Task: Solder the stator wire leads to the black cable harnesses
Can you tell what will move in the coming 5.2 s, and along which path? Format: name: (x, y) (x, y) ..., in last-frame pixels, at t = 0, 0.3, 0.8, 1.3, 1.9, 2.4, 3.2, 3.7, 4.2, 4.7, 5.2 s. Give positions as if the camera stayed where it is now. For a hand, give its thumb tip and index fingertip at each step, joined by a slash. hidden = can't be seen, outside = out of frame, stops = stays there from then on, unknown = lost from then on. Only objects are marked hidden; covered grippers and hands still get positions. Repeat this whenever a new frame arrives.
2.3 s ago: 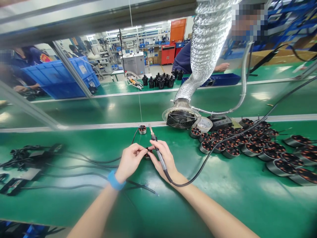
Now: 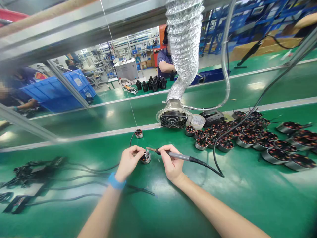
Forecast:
soldering iron: (173, 155) (166, 155) (152, 154) (155, 152) stops
copper-wound stator: (146, 158) (146, 158) (146, 157) (150, 151) stops
black cable harness: (84, 170) (85, 170) (84, 170) (85, 171) (86, 171) (84, 171) hidden hidden (81, 173) (79, 172) (89, 175)
thin solder wire: (133, 114) (134, 114) (134, 113) (144, 110) stops
left hand: (146, 151)/(145, 153) (145, 151)/(145, 153) (145, 152)/(145, 153) (142, 152)/(142, 154) (144, 153)/(143, 159) (142, 155)/(142, 154) (148, 157)/(139, 157) (151, 153)/(145, 157) (150, 151)/(145, 154) (151, 154)/(147, 155) (148, 154)/(145, 159)
right hand: (163, 150)/(159, 152) (158, 149)/(154, 147) (145, 164)/(146, 144) (153, 156)/(147, 144) stops

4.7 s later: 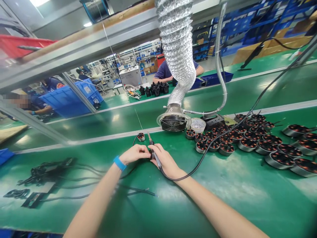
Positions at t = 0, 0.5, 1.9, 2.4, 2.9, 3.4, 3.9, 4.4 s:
soldering iron: (155, 155) (154, 154) (158, 153) (159, 152) (193, 159) (196, 156) (203, 155) (192, 161)
copper-wound stator: (151, 154) (149, 155) (144, 138) stops
copper-wound stator: hidden hidden hidden hidden hidden hidden (200, 148) (185, 158)
black cable harness: (87, 170) (95, 173) (90, 172) (98, 174) stops
black cable harness: (84, 178) (84, 178) (84, 178) (84, 178) (84, 178) (100, 189) (101, 178) (100, 179)
left hand: (151, 156)/(148, 158) (148, 156)/(146, 161) (142, 136)/(142, 138) (139, 156)/(140, 164) (154, 182)/(151, 176) (111, 186)/(113, 186) (141, 178)/(139, 179) (160, 162)/(159, 167)
right hand: (154, 159)/(147, 149) (154, 161)/(148, 149) (154, 153)/(151, 145) (156, 150)/(151, 143) (186, 165)/(180, 148) (194, 163)/(187, 149) (204, 157)/(196, 147) (186, 161)/(181, 151)

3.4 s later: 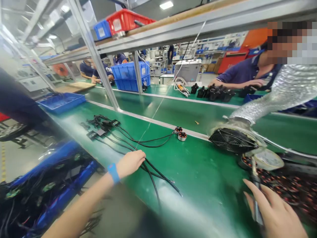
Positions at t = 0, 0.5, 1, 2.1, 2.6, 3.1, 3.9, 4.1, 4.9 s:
soldering iron: (257, 195) (269, 200) (248, 196) (212, 172) (218, 175) (216, 173) (218, 173) (217, 172) (214, 167)
copper-wound stator: hidden (265, 189) (235, 186) (200, 167) (200, 168) (199, 168) (199, 168) (200, 168) (195, 164)
black cable harness: (136, 156) (142, 149) (150, 151) (159, 152) (159, 152) (159, 152) (159, 152) (154, 151) (149, 145)
thin solder wire: (156, 112) (156, 112) (156, 112) (156, 112) (156, 112) (199, 124) (201, 119) (201, 119) (197, 118)
left hand: (145, 160)/(145, 161) (171, 170)/(168, 170) (202, 170)/(196, 174) (206, 171)/(197, 174) (216, 160)/(207, 162) (212, 165)/(206, 167) (206, 161)/(200, 163) (191, 179)/(188, 176) (195, 160)/(192, 161)
right hand: (247, 199)/(245, 179) (268, 203)/(262, 185) (238, 190)/(237, 176) (198, 173)/(209, 160) (201, 173)/(216, 161) (198, 173)/(214, 160) (199, 173)/(216, 161) (200, 173)/(213, 160) (199, 162)/(207, 153)

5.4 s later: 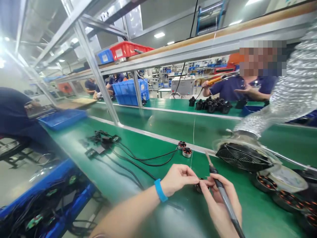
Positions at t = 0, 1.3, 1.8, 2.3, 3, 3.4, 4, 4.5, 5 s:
soldering iron: (221, 190) (216, 196) (219, 199) (220, 198) (251, 220) (257, 219) (248, 206) (219, 190) (217, 190)
black cable harness: (141, 169) (148, 168) (152, 169) (153, 171) (152, 169) (153, 170) (154, 171) (156, 172) (155, 173)
left hand: (203, 181)/(198, 180) (203, 198)/(205, 201) (205, 192)/(200, 196) (198, 187)/(194, 188) (197, 184)/(193, 186) (197, 184)/(193, 186) (197, 185)/(193, 185) (199, 182)/(195, 183) (201, 183)/(200, 185)
right hand: (202, 182)/(211, 175) (199, 190)/(204, 180) (208, 190)/(208, 180) (212, 189)/(210, 178) (228, 200)/(221, 202) (233, 198)/(224, 199) (234, 192)/(229, 185) (204, 192)/(213, 173) (204, 187)/(211, 172)

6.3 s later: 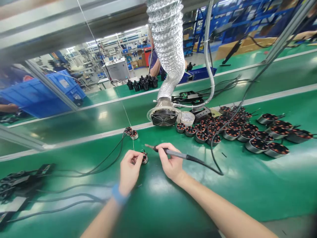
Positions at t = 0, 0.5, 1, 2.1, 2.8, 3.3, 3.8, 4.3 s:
soldering iron: (171, 153) (171, 157) (173, 156) (168, 155) (151, 155) (150, 155) (155, 153) (172, 155)
left hand: (143, 155)/(144, 158) (142, 154)/(143, 156) (142, 154)/(143, 156) (142, 153)/(143, 156) (141, 154)/(143, 157) (140, 155)/(142, 158) (139, 152)/(141, 152) (140, 153)/(142, 155)
right hand: (160, 149)/(156, 149) (160, 154)/(155, 157) (161, 152)/(157, 156) (158, 150)/(154, 148) (147, 154)/(141, 146) (147, 154)/(140, 146) (150, 150)/(145, 144) (162, 150)/(158, 153)

